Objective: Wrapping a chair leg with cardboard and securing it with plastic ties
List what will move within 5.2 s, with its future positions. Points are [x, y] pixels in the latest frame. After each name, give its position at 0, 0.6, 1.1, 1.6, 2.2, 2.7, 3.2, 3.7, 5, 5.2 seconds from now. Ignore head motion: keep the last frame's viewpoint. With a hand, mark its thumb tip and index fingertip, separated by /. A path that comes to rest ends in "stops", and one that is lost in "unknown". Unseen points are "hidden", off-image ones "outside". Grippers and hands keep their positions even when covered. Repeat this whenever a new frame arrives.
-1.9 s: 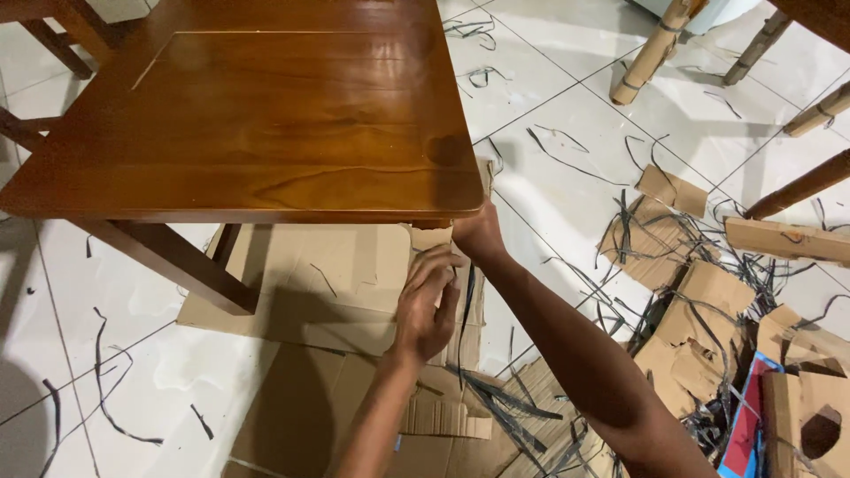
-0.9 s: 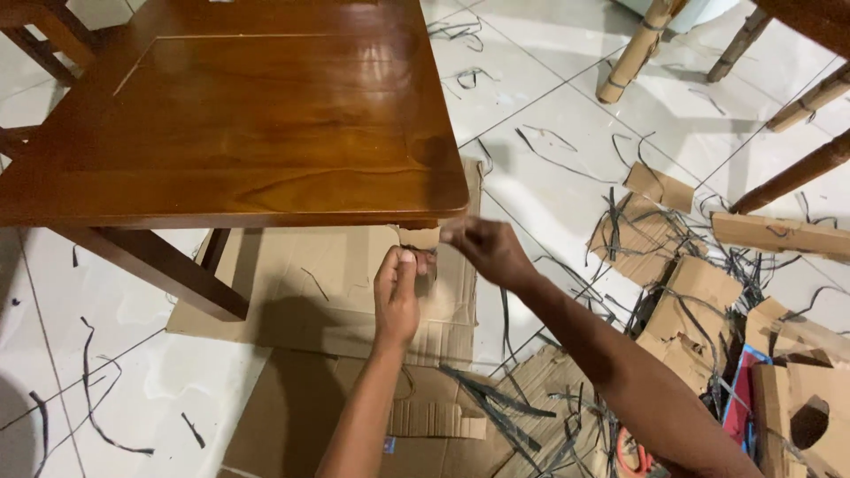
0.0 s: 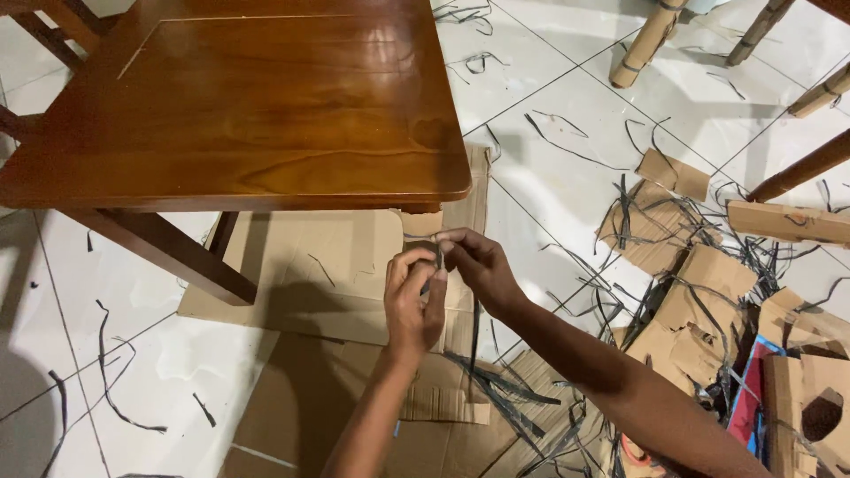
left hand: [438, 269]/[438, 286] [434, 250]/[445, 242] [431, 233]/[426, 238] [433, 236]/[431, 239] [433, 236]/[433, 235] [428, 248]/[435, 241] [425, 242]/[422, 249] [423, 237]/[409, 245] [426, 256]/[419, 254] [441, 274]/[438, 273]
right hand: [442, 246]/[432, 238] [441, 244]/[439, 267] [442, 243]/[441, 255] [444, 237]/[444, 235] [437, 244]/[436, 238] [442, 251]/[439, 244] [439, 254]/[438, 245] [448, 255]/[447, 255] [450, 278]/[458, 306] [451, 283]/[456, 311]

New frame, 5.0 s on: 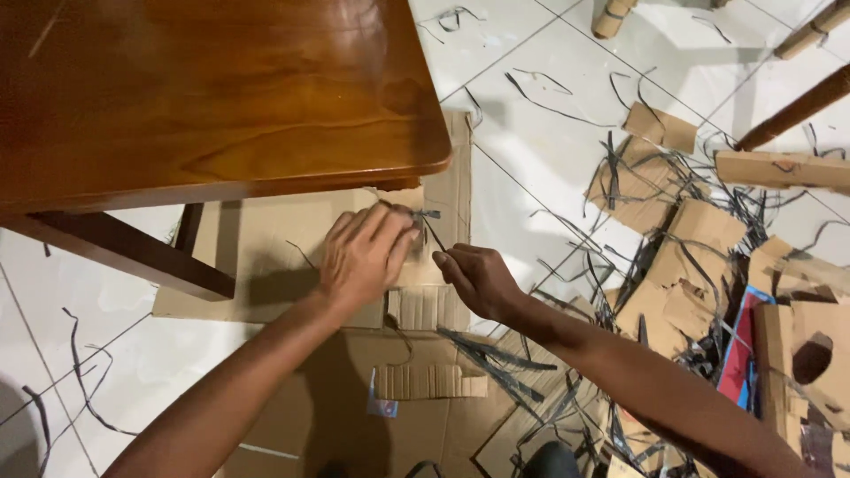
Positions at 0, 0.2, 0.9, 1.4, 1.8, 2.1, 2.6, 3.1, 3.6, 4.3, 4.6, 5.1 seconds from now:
red-handled scissors: [641, 335] [641, 335] [641, 335] [678, 363] [665, 357] [658, 348] [544, 321] [460, 288] [447, 268] [448, 261] [457, 263] [460, 269]
dark plastic tie strip: [428, 220] [428, 222] [443, 225] [463, 242] [453, 242] [446, 233] [425, 221] [419, 218] [416, 217] stops
left hand: [413, 233]/[405, 231] [431, 250]/[427, 249] [481, 240]/[494, 251] [607, 292]/[611, 307] [591, 297]/[586, 306] [534, 283]/[526, 285] [429, 237]/[440, 245] [412, 240]/[419, 244] [412, 243]/[419, 245] [410, 243]/[418, 248] [415, 244]/[422, 249] [409, 260]/[417, 263]
right hand: [440, 254]/[451, 282] [442, 260]/[449, 289] [564, 315]/[562, 326] [631, 379]/[630, 379] [632, 377]/[659, 375] [634, 363]/[665, 365] [539, 331]/[534, 295] [474, 297]/[455, 272] [461, 273]/[441, 258] [454, 266]/[436, 254] [460, 272]/[443, 257] [458, 280]/[448, 268]

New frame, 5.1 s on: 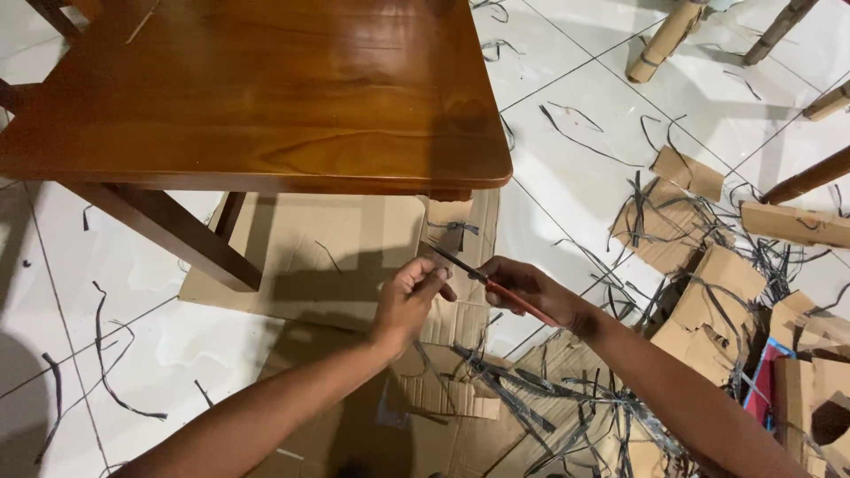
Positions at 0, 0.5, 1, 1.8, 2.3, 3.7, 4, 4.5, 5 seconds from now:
red-handled scissors: [491, 285] [504, 343] [506, 353] stops
dark plastic tie strip: [420, 343] [429, 341] [455, 309] [474, 325] [432, 347] [360, 295] [356, 254] [396, 279] [396, 282]
left hand: [442, 271]/[449, 275] [447, 307]/[450, 304] [447, 305]/[450, 298] [440, 281]/[420, 234] [408, 262]/[373, 242] [369, 245]/[366, 256] [343, 250]/[345, 254] [382, 295]/[385, 296] [386, 293]/[387, 295]
right hand: [487, 296]/[478, 284] [520, 359]/[511, 343] [464, 330]/[459, 337] [424, 272]/[440, 248] [385, 269]/[400, 234] [407, 251]/[409, 253] [414, 249]/[410, 243] [424, 281]/[418, 278] [398, 297]/[400, 292]

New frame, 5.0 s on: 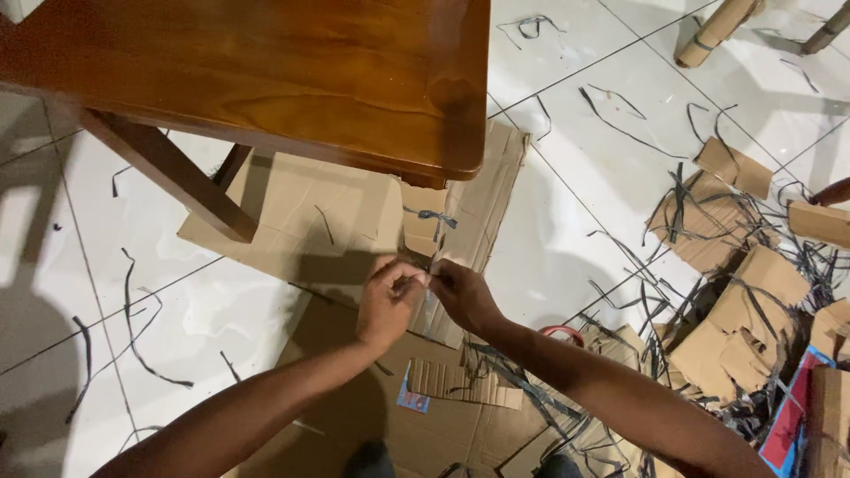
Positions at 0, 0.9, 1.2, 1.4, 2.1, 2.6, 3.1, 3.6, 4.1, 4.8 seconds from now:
left hand: [420, 276]/[420, 278] [428, 303]/[429, 295] [425, 280]/[429, 273] [433, 284]/[424, 272] [429, 272]/[431, 268] [418, 264]/[421, 263] [432, 281]/[431, 280] [434, 276]/[433, 278] [423, 257]/[427, 264] [428, 274]/[429, 259]
right hand: [429, 281]/[430, 276] [427, 272]/[437, 259] [425, 266]/[425, 259] [439, 278]/[435, 269] [466, 271]/[462, 270] [465, 273]/[464, 274] [461, 274]/[455, 271] [443, 268]/[435, 269] [439, 261]/[439, 264] [435, 265]/[431, 262]

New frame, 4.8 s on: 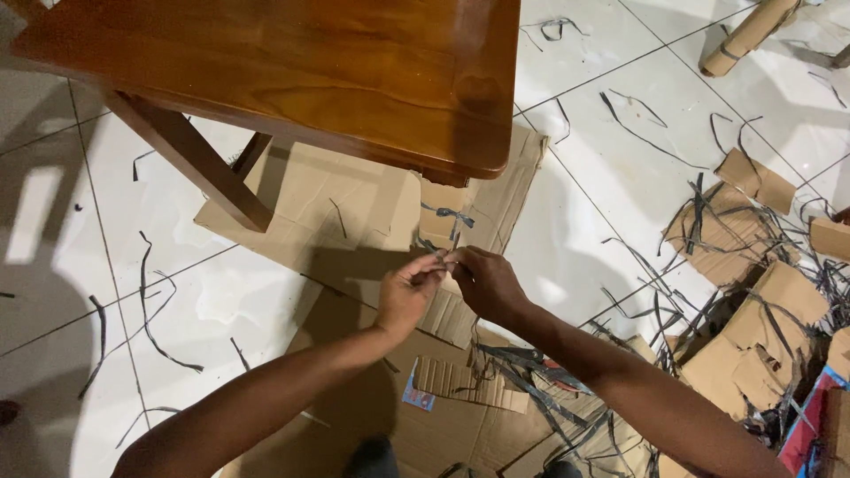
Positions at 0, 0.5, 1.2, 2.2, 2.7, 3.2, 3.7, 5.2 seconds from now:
dark plastic tie strip: [444, 254] [448, 259] [456, 240] [452, 249] stops
left hand: [442, 274]/[443, 259] [439, 271]/[437, 274] [465, 283]/[458, 285] [454, 271]/[448, 285] [454, 288]/[446, 293] [454, 274]/[453, 284] [457, 261]/[462, 266] [447, 255]/[444, 257]
right hand: [449, 265]/[446, 262] [471, 258]/[475, 260] [471, 208]/[470, 221] [458, 208]/[454, 210] [464, 240]/[466, 233] [453, 259]/[451, 251] [453, 260]/[453, 255] [457, 255]/[457, 258]

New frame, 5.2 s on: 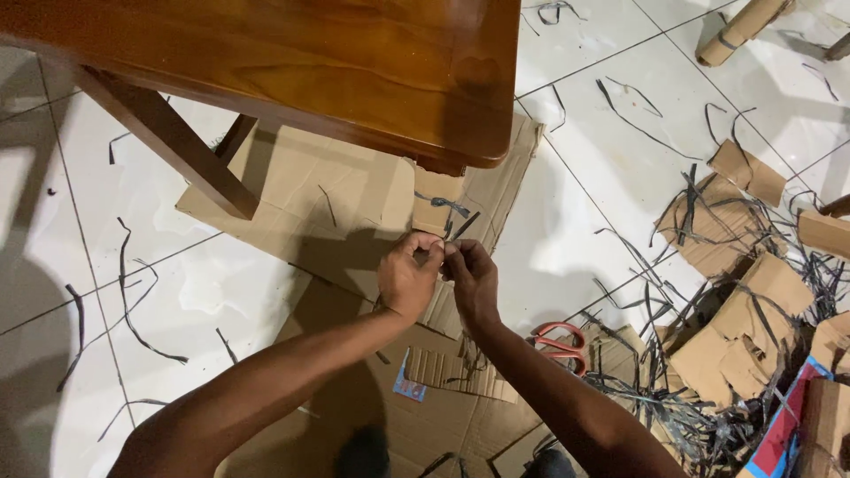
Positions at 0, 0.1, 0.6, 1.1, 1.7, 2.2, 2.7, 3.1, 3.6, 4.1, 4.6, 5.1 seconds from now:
left hand: [439, 244]/[436, 246] [438, 246]/[436, 247] [434, 261]/[443, 249] [436, 250]/[439, 242] [428, 247]/[427, 246] [433, 247]/[428, 241] [444, 244]/[431, 249] [437, 250]/[432, 246] [438, 245]/[428, 246] [409, 275]/[410, 249] [431, 271]/[426, 246] [424, 287]/[412, 285]
right hand: [449, 244]/[449, 247] [448, 243]/[452, 246] [446, 249]/[445, 246] [446, 249]/[445, 246] [454, 248]/[457, 246] [461, 253]/[465, 252] [443, 259]/[450, 261] [452, 254]/[456, 259] [450, 262]/[452, 263] [438, 272]/[450, 247] [430, 262]/[437, 248] [438, 272]/[446, 253]

